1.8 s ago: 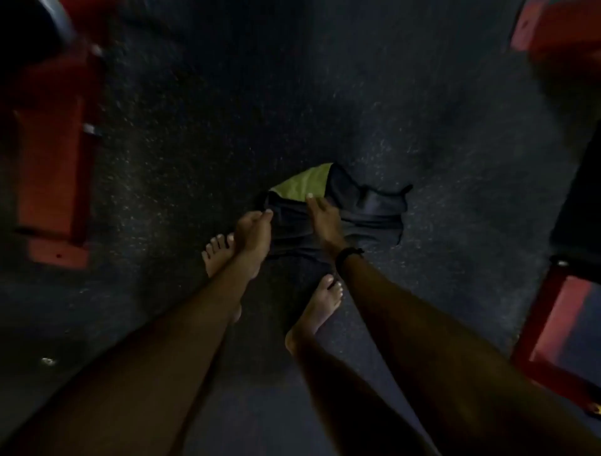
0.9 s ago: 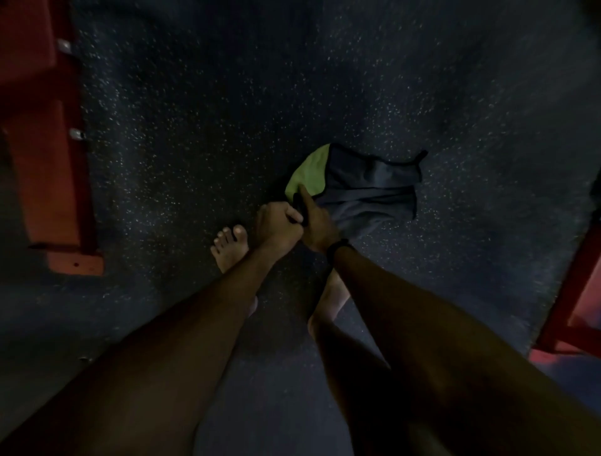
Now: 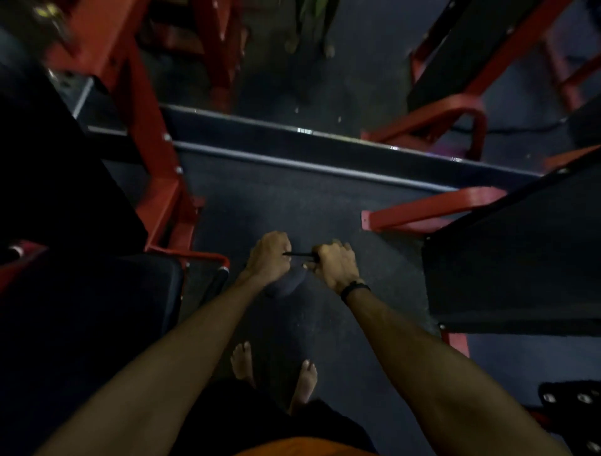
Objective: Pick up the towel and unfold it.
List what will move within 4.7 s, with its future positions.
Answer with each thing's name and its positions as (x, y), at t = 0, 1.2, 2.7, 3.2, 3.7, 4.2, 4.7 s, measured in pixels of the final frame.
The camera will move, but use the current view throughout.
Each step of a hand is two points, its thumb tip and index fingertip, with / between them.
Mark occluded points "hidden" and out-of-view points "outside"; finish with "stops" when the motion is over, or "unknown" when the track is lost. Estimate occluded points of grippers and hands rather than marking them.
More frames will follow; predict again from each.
grey and green towel: (296, 271) (333, 116) (324, 141) (353, 69) (342, 140) outside (278, 143)
left hand: (287, 260)/(288, 253) outside outside (242, 17)/outside outside outside (192, 106)/(158, 32)
right hand: (307, 260)/(317, 257) (446, 9)/(476, 10) outside outside outside outside (328, 66)/(321, 13)

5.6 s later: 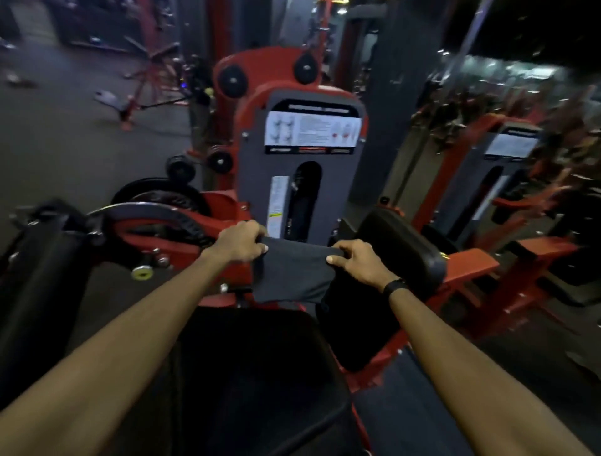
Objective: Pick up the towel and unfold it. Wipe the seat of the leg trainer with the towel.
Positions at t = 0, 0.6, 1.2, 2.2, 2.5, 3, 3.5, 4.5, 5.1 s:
grey and green towel: (294, 271) (213, 359) (201, 367) (180, 321) (219, 375) (203, 362) (201, 351) (250, 347) (263, 348)
left hand: (266, 248)/(267, 242) (184, 397)/(179, 396) (165, 419)/(151, 442) (164, 419)/(143, 441) (164, 421)/(146, 443) (165, 423)/(149, 442) (165, 425)/(157, 443) (164, 426)/(171, 440) (163, 426)/(168, 442)
right hand: (327, 259)/(329, 259) (235, 355)/(248, 353) (177, 396)/(183, 358) (164, 328)/(169, 320) (206, 402)/(202, 385) (185, 375)/(185, 362) (187, 356)/(190, 346) (229, 332)/(237, 327) (245, 328)/(255, 326)

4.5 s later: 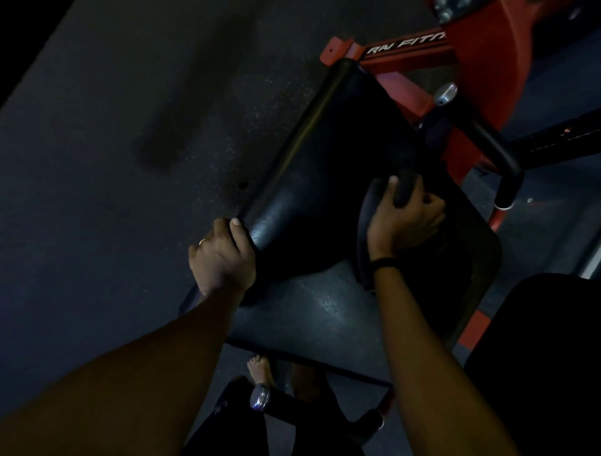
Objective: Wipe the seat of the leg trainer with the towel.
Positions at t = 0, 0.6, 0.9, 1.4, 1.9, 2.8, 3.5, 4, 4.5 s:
grey and green towel: (394, 226) (408, 243) (369, 294) (355, 251) (410, 231) (423, 304) (439, 308) (406, 283) (411, 259)
left hand: (231, 220)/(232, 237) (229, 220)/(229, 235) (233, 219)/(231, 234) (232, 220)/(228, 229) (245, 222)/(235, 203) (334, 189)/(333, 161) stops
right hand: (392, 180)/(408, 181) (416, 196)/(431, 203) (345, 295)/(365, 273) (331, 242)/(355, 224) (410, 194)/(431, 196) (397, 301)/(423, 291) (439, 280)/(456, 288) (393, 261)/(420, 257) (406, 226)/(430, 229)

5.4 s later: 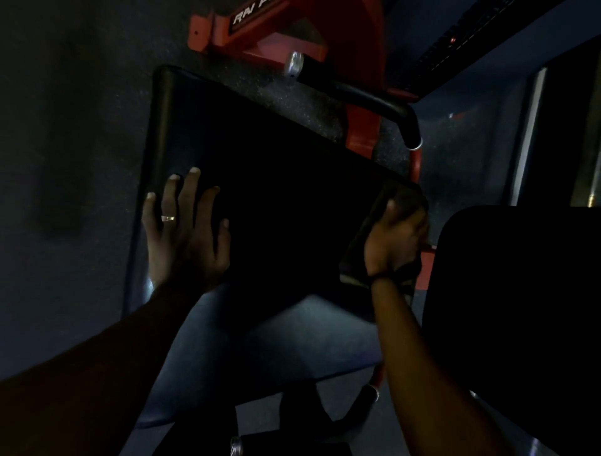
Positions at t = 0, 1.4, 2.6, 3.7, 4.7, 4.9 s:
grey and green towel: (385, 237) (334, 186) (335, 187) (340, 188) (264, 232) (270, 228)
left hand: (218, 217)/(204, 186) (219, 218)/(205, 189) (219, 217)/(206, 186) (215, 216)/(206, 186) (203, 208)/(176, 183) (154, 279)/(117, 278)
right hand: (393, 203)/(415, 212) (322, 146)/(350, 146) (319, 147)/(349, 147) (325, 146)/(359, 148) (237, 205)/(258, 184) (242, 209)/(259, 186)

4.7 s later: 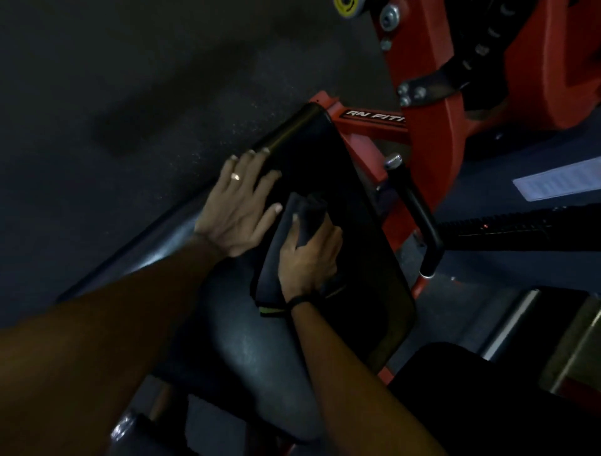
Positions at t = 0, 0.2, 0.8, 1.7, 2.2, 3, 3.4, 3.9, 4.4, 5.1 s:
grey and green towel: (299, 249) (303, 250) (352, 252) (290, 146) (326, 147) (239, 172) (145, 245) (285, 204) (261, 252) (313, 246)
left hand: (278, 200)/(269, 171) (203, 221)/(176, 200) (174, 230)/(148, 222) (172, 231)/(142, 221) (169, 231)/(142, 221) (177, 231)/(137, 209) outside (21, 298)/outside (109, 214)/(101, 194) (152, 230)/(140, 210)
right hand: (298, 216)/(319, 214) (298, 221)/(318, 216) (348, 222)/(367, 221) (265, 111)/(287, 103) (305, 120)/(332, 110) (186, 178)/(207, 154) (74, 250)/(99, 234) (260, 174)/(297, 167) (242, 233)/(269, 224) (305, 218)/(333, 212)

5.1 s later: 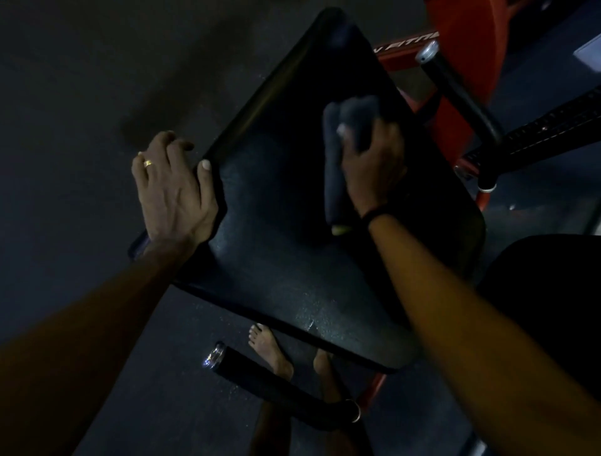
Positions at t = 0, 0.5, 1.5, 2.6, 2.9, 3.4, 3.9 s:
grey and green towel: (359, 158) (329, 307) (351, 213) (402, 316) (333, 279) (425, 292) (355, 286)
left hand: (199, 157)/(183, 146) (236, 178)/(229, 155) (273, 221)/(283, 186) (285, 242)/(304, 211) (338, 167)/(354, 137) (343, 159)/(352, 135) (344, 154)/(349, 135)
right hand: (346, 124)/(373, 116) (317, 294)/(332, 287) (341, 183)/(367, 183) (432, 283)/(442, 310) (325, 241)/(360, 249) (461, 266)/(457, 293) (344, 263)/(376, 259)

